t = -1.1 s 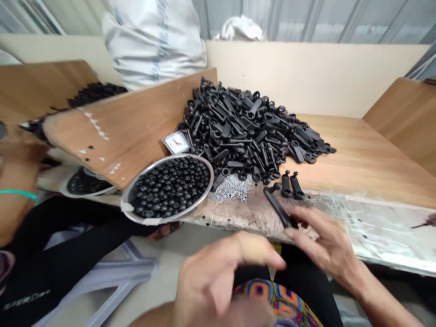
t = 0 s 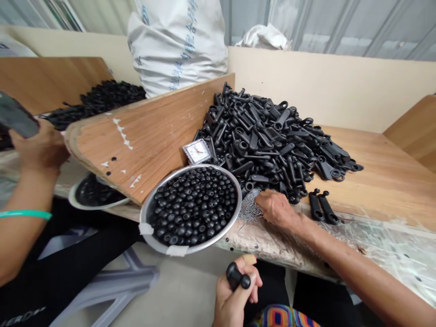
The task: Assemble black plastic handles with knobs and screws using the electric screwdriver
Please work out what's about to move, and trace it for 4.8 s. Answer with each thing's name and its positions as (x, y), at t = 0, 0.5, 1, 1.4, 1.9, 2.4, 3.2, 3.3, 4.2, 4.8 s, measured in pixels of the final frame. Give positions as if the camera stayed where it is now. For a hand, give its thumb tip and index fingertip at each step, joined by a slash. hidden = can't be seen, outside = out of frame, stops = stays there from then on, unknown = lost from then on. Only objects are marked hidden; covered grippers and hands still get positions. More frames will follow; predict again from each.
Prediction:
black plastic handle with knob: (237, 278) (250, 255) (262, 222) (251, 204) (255, 199) (290, 231) (328, 265) (331, 265) (336, 238) (336, 203)
left hand: (254, 270)/(257, 275) (272, 248)/(265, 239) (287, 218)/(275, 210) (278, 204)/(266, 194) (275, 203)/(267, 195) (319, 238)/(313, 236) (359, 288)/(353, 291) (363, 293)/(360, 301) (374, 276)/(361, 255) (308, 229)/(288, 205)
right hand: (265, 203)/(263, 212) (275, 207)/(271, 213) (290, 218)/(282, 224) (279, 204)/(274, 213) (280, 204)/(277, 211) (348, 248)/(336, 249) (378, 288)/(374, 294) (373, 283)/(366, 281) (345, 247)/(331, 229) (331, 194)/(336, 197)

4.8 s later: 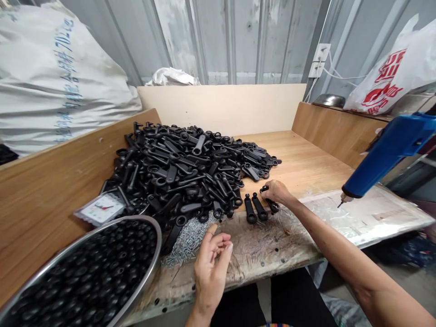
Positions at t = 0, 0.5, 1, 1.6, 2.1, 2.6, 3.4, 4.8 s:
black plastic handle with knob: (260, 208) (260, 208) (261, 213) (177, 310) (182, 314) (185, 303) (221, 295) (255, 245)
left hand: (229, 244)/(215, 227) (228, 248)/(217, 234) (228, 258)/(223, 244) (188, 284)/(190, 278) (189, 294)/(195, 287) (197, 286)/(199, 280) (244, 299)/(247, 320) (282, 278)/(267, 244)
right hand: (261, 194)/(266, 194) (270, 206)/(267, 203) (267, 229)/(265, 231) (207, 252)/(203, 257) (202, 234)/(203, 239) (214, 228)/(206, 236) (243, 302)/(230, 305) (257, 252)/(247, 233)

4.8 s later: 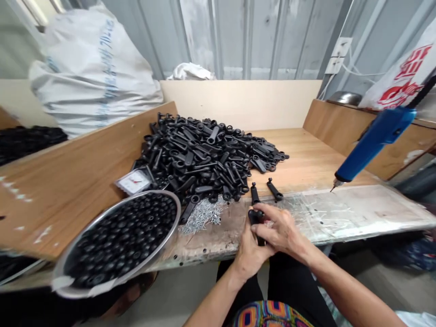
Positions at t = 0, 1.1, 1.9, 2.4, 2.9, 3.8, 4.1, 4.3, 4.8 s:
black plastic handle with knob: (258, 223) (269, 187) (265, 196) stops
left hand: (278, 247)/(268, 221) (275, 200)/(279, 200) (275, 204)/(278, 198) unknown
right hand: (259, 226)/(252, 210) (285, 194)/(281, 192) (283, 186)/(282, 186) (285, 184)/(284, 185) (286, 184)/(285, 183) (286, 184)/(285, 184) (286, 184)/(285, 184) (285, 184)/(285, 183) (272, 172)/(273, 170)

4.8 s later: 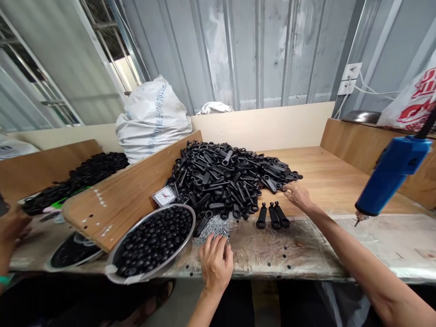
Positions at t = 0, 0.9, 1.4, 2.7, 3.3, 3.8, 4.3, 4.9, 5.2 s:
black plastic handle with ring end: hidden hidden hidden (200, 292) (227, 319) (217, 318) (189, 326) (202, 295) (211, 290)
black round plastic knob: hidden hidden hidden hidden hidden hidden (173, 228) (212, 287) (220, 281)
left hand: (227, 247)/(227, 240) (224, 249)/(226, 242) (221, 251)/(221, 239) (209, 289)/(217, 276) (225, 307)/(233, 298) (215, 310)/(225, 306) (198, 322)/(211, 307) (211, 293)/(215, 292) (214, 289)/(217, 274)
right hand: (283, 192)/(284, 190) (273, 190)/(278, 188) (270, 188)/(274, 193) (222, 225)/(221, 230) (214, 216)/(211, 221) (173, 239)/(169, 243) (176, 236)/(172, 237) (217, 288)/(210, 283) (224, 279)/(217, 275)

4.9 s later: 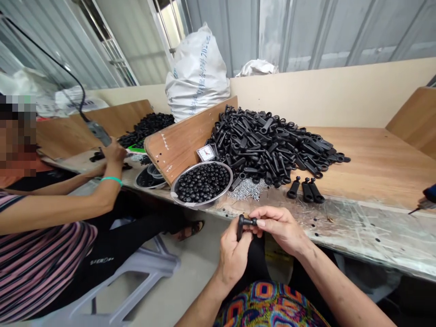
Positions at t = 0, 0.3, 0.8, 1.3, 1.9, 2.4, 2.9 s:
black plastic handle with ring end: (241, 227) (247, 227) (253, 227) (257, 228) (265, 230) (284, 209) (324, 185)
black round plastic knob: (254, 222) (259, 221) (265, 223) (269, 224) (275, 227) hidden hidden
left hand: (249, 228)/(252, 229) (249, 227)/(251, 219) (254, 227)/(256, 217) (258, 228)/(262, 221) (265, 233)/(261, 218) (292, 198)/(296, 198) (323, 186)/(321, 183)
right hand: (259, 224)/(252, 219) (263, 220)/(255, 217) (268, 225)/(262, 220) (271, 228)/(266, 220) (279, 226)/(272, 223) (298, 215)/(294, 203) (331, 201)/(324, 195)

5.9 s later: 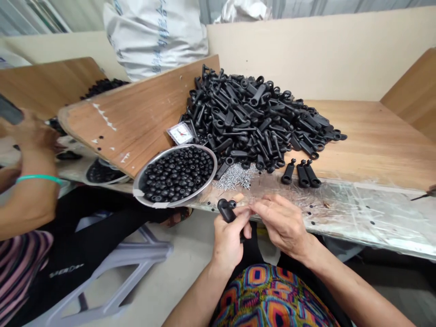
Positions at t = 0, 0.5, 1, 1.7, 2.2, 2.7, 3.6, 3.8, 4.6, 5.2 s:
black plastic handle with ring end: (230, 217) (244, 222) (252, 238) (252, 239) (259, 237) (264, 236) (287, 234) (319, 188) (320, 175) (318, 171)
black round plastic knob: (232, 204) (244, 208) (254, 221) (254, 222) (269, 234) (276, 234) hidden hidden (318, 161) (317, 160)
left hand: (251, 210)/(249, 204) (262, 215)/(256, 202) (268, 235)/(269, 243) (268, 239)/(267, 252) (278, 237)/(275, 244) (281, 239)/(278, 240) (304, 239)/(302, 236) (290, 212)/(275, 189) (287, 186)/(292, 179) (281, 254)/(281, 246)
right hand: (265, 213)/(249, 209) (274, 220)/(267, 221) (270, 228)/(261, 230) (266, 227)/(255, 222) (275, 242)/(266, 233) (284, 249)/(273, 232) (299, 220)/(288, 214) (327, 173)/(320, 173) (327, 177)/(320, 176) (312, 173)/(307, 168)

